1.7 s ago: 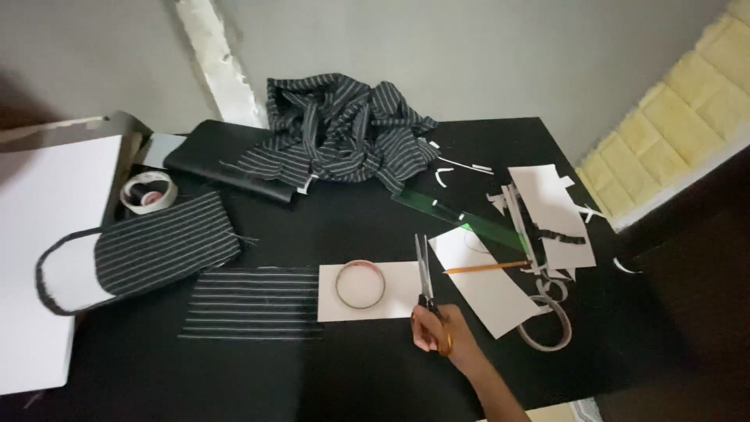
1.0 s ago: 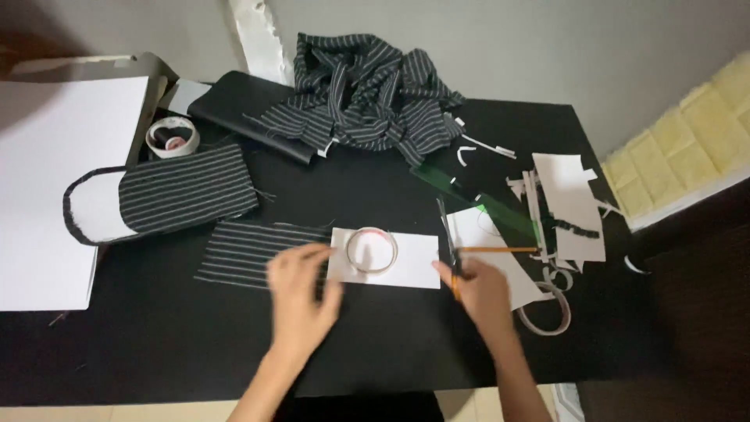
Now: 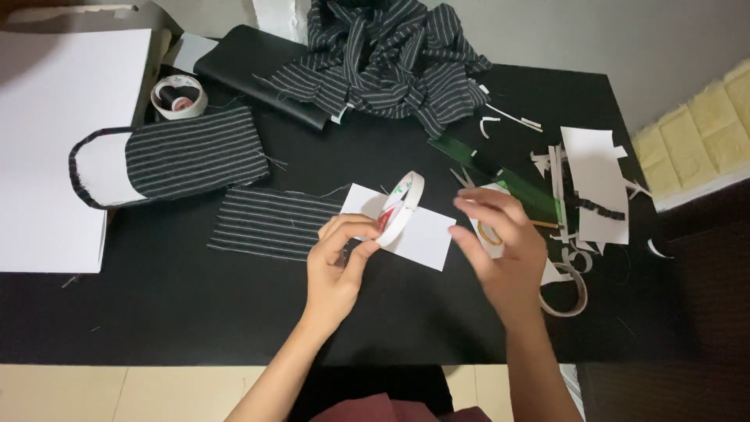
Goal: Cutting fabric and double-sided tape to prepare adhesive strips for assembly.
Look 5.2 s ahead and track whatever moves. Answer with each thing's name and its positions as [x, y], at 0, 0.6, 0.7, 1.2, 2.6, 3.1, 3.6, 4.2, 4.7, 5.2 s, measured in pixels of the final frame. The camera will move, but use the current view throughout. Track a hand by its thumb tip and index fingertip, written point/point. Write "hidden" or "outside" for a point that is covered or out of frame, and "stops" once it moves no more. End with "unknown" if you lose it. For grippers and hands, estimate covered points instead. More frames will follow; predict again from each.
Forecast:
thin white double-sided tape roll: [400, 209] [407, 219] [414, 225] [411, 222] [426, 240] [440, 252] [475, 245] [474, 238] [464, 223] [493, 251]
white rectangular card: [396, 226] [396, 226] [396, 226] [396, 226] [396, 226] [396, 226] [396, 226] [400, 227] [398, 227] [386, 176]
left hand: [377, 236]/[382, 236] [392, 256]/[400, 259] [392, 256]/[399, 261] [386, 250]/[399, 256] [392, 225]/[411, 232] [406, 235]/[420, 232] [408, 214]/[410, 201] [375, 227]/[352, 184] [368, 228]/[353, 179] [354, 204]/[339, 190]
right hand: [446, 223]/[457, 199] [424, 242]/[433, 234] [430, 241]/[442, 225] [448, 224]/[458, 214] [443, 242]/[443, 216] [477, 242]/[472, 233] [491, 210]/[488, 211] [490, 201]/[486, 183] [503, 204]/[497, 198] [508, 211]/[506, 207]

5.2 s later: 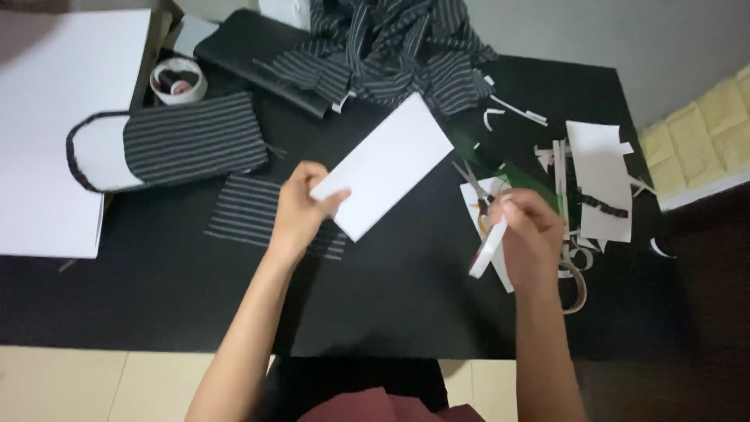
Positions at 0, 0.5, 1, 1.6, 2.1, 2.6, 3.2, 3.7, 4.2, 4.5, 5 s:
thin white double-sided tape roll: [489, 245] [429, 223] [416, 236] [443, 236] [441, 233] [447, 223] hidden hidden hidden hidden hidden
white rectangular card: [382, 166] [370, 229] [363, 225] [363, 225] [370, 231] [385, 232] [398, 233] [397, 233] [395, 234] stops
left hand: [349, 194]/[335, 180] [349, 221]/[338, 200] [440, 230]/[443, 245] [428, 250]/[440, 245] [384, 183]/[374, 173] [402, 174]/[400, 172] [404, 190]/[415, 179] [396, 194]/[408, 181] [393, 197]/[408, 184] stops
right hand: [505, 205]/[503, 201] [450, 197]/[444, 194] [437, 217]/[448, 202] [448, 208]/[446, 202] [434, 202]/[427, 195] [430, 199]/[439, 152] [429, 195]/[454, 129] [426, 196]/[447, 127] stops

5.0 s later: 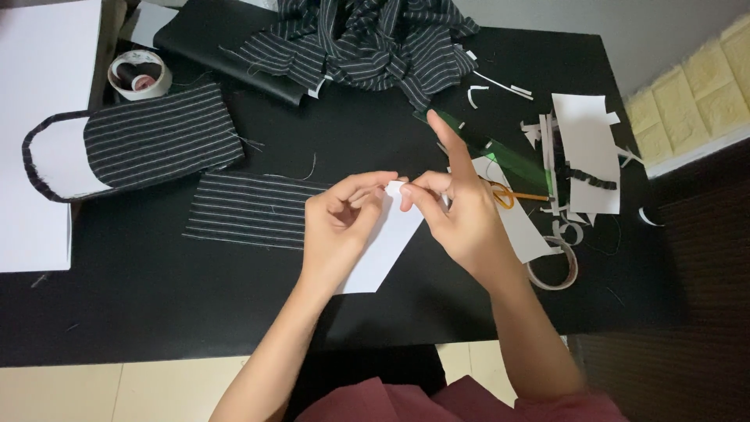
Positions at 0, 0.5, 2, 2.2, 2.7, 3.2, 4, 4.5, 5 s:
thin white double-sided tape roll: hidden hidden [376, 218] [400, 218] [409, 225] [425, 236] [435, 246] [445, 267] [476, 250]
white rectangular card: [377, 239] [377, 240] [319, 210] [323, 202] [325, 209] [338, 212] [330, 258] [356, 257] [355, 282]
left hand: [381, 195]/[393, 175] [399, 191]/[398, 177] [348, 151]/[354, 147] [342, 148]/[348, 142] [335, 149]/[344, 142] [353, 180]/[360, 145] [357, 193]/[350, 201] [374, 203]/[370, 209] [366, 221]/[372, 227]
right hand: [411, 190]/[430, 112] [409, 193]/[430, 115] [386, 197]/[383, 189] [393, 194]/[387, 191] [402, 197]/[386, 189] [412, 218]/[391, 206] [430, 217]/[406, 206] [437, 232]/[397, 210] [465, 220]/[425, 218]

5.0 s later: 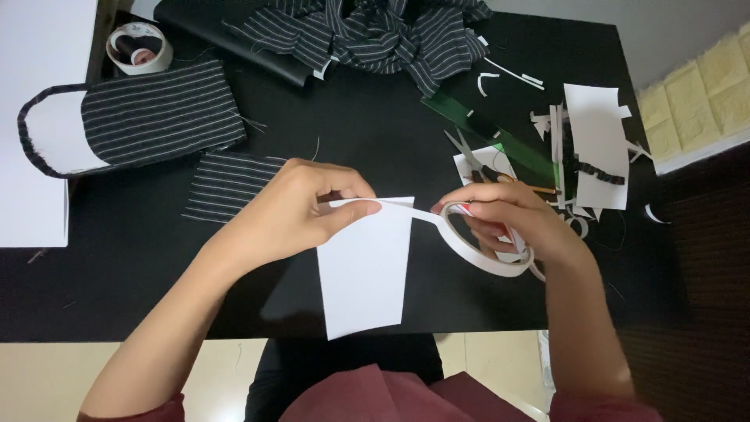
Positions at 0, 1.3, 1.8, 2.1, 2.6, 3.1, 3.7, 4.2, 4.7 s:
orange-handled scissors: [476, 166] [476, 166] [483, 167] [492, 169] [380, 276] [375, 263] [375, 263] [375, 263] [369, 254]
thin white double-sided tape roll: [485, 239] [406, 203] stops
white rectangular card: [364, 266] [304, 242] [311, 250] [312, 258] [333, 262] [339, 266] [342, 271] [342, 272] [316, 261]
left hand: [374, 205]/[379, 212] [359, 187]/[358, 184] [354, 193]/[350, 193] [351, 197]/[348, 196] [354, 195]/[351, 199] [356, 198]/[353, 195] [359, 199]/[357, 196] [358, 200]/[357, 197] [326, 180]/[332, 182]
right hand: [474, 209]/[433, 205] [420, 186]/[414, 171] [478, 195]/[503, 187] [489, 193]/[509, 187] [377, 315]/[387, 316] [365, 270]/[372, 293] [364, 272]/[373, 295] [363, 270]/[373, 295] [368, 252]/[374, 300]

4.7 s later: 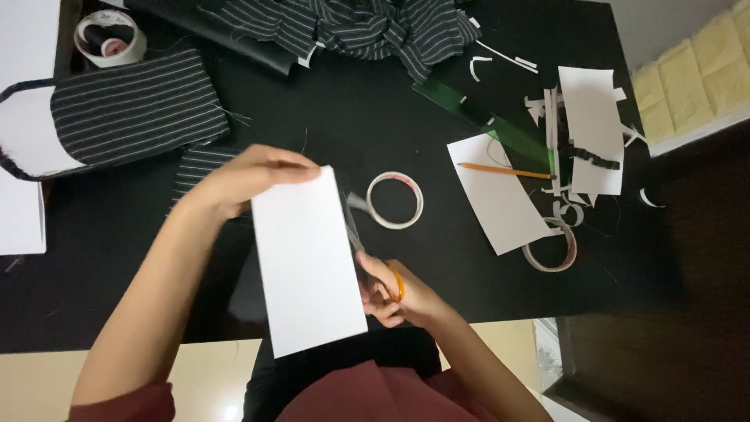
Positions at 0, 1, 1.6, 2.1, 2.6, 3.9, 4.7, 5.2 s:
orange-handled scissors: [361, 252] [398, 225] [490, 189] [477, 175] [445, 142] [413, 190] [389, 199] [389, 179]
thin white double-sided tape roll: [395, 199] [390, 205] [423, 182] [421, 179] [402, 164] [423, 166] [380, 156] [384, 157]
white rectangular card: [307, 260] [283, 207] stops
left hand: [313, 176]/[320, 177] [354, 224]/[355, 204] [383, 189]/[382, 172] [396, 181]/[398, 176] [412, 153]/[415, 149] [400, 109]/[405, 108] [380, 95]/[386, 96] [380, 97]/[387, 98]
right hand: [360, 249]/[368, 297] [407, 239]/[409, 227] [446, 206]/[451, 193] [438, 197]/[440, 190] [420, 161]/[422, 166] [436, 187]/[394, 232] [411, 201]/[357, 242] [408, 179]/[370, 220]

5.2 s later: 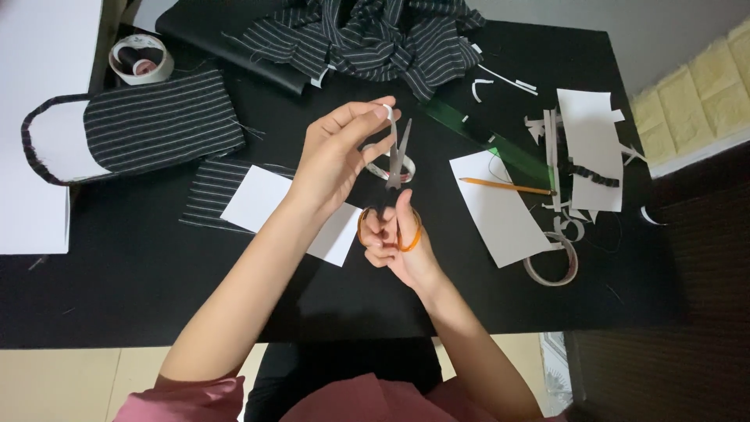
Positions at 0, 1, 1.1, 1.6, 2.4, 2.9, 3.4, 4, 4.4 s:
orange-handled scissors: [393, 188] [421, 148] [436, 127] [416, 135] [413, 86] [414, 122] [494, 41] [366, 178] [366, 179]
thin white double-sided tape roll: [388, 165] [391, 148] stops
short white tape strip: hidden [324, 99] [314, 110] [335, 154] [390, 160] [398, 203] [355, 131] [315, 115] [323, 120]
left hand: [385, 110]/[391, 112] [296, 101]/[309, 101] [282, 110]/[296, 115] [294, 143]/[306, 154] [379, 169]/[379, 164] [387, 215]/[387, 216] [355, 150]/[355, 147] [319, 129]/[324, 129] [327, 133]/[333, 131]
right hand: [411, 188]/[374, 227] [471, 145]/[410, 193] [483, 130]/[411, 172] [368, 149]/[368, 149] [411, 128]/[412, 138] [402, 166]/[406, 169] [439, 71]/[435, 91] [352, 188]/[367, 205] [352, 191]/[373, 205]

